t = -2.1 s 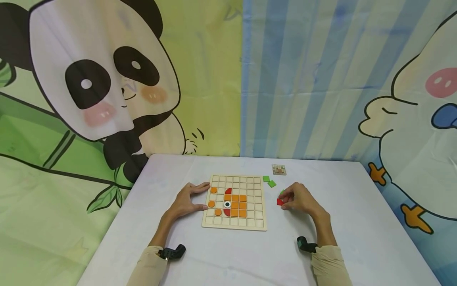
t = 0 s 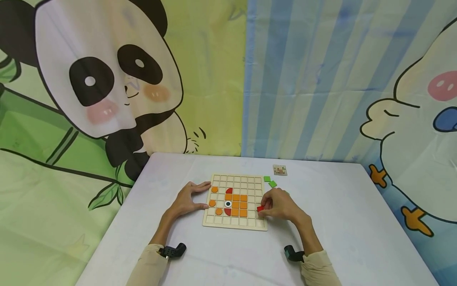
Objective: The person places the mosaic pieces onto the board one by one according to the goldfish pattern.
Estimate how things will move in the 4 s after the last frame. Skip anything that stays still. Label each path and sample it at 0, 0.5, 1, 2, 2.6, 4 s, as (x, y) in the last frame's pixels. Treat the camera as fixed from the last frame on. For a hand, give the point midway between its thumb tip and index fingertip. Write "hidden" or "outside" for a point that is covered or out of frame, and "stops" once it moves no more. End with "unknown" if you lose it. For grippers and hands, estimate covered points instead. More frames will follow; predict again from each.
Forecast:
red quarter-circle tile: (261, 209) (256, 210) (254, 212) stops
right hand: (259, 213) (254, 215) (251, 216) (248, 216) (272, 202) (282, 196)

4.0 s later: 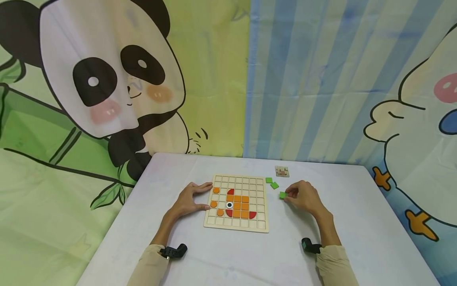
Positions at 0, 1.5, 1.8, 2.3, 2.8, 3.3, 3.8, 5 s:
green square tile: (282, 195) (260, 193) stops
green square tile: (274, 185) (274, 185) (274, 185) (274, 185) (274, 185) (274, 185) (272, 187) (253, 192)
right hand: (284, 198) (262, 195) (262, 195) (263, 194) (276, 189) (275, 189) (274, 189) (254, 194)

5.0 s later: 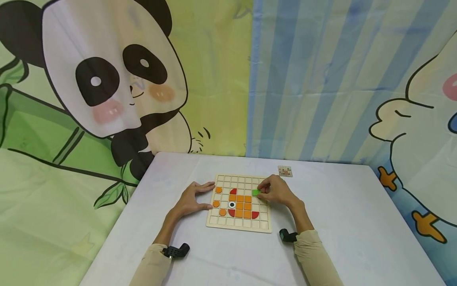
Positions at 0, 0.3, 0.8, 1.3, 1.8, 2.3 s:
green square tile: hidden hidden (272, 180) (272, 183) (260, 183) (256, 186)
right hand: (256, 194) (265, 186) (273, 181) (273, 184) (262, 184) (256, 187)

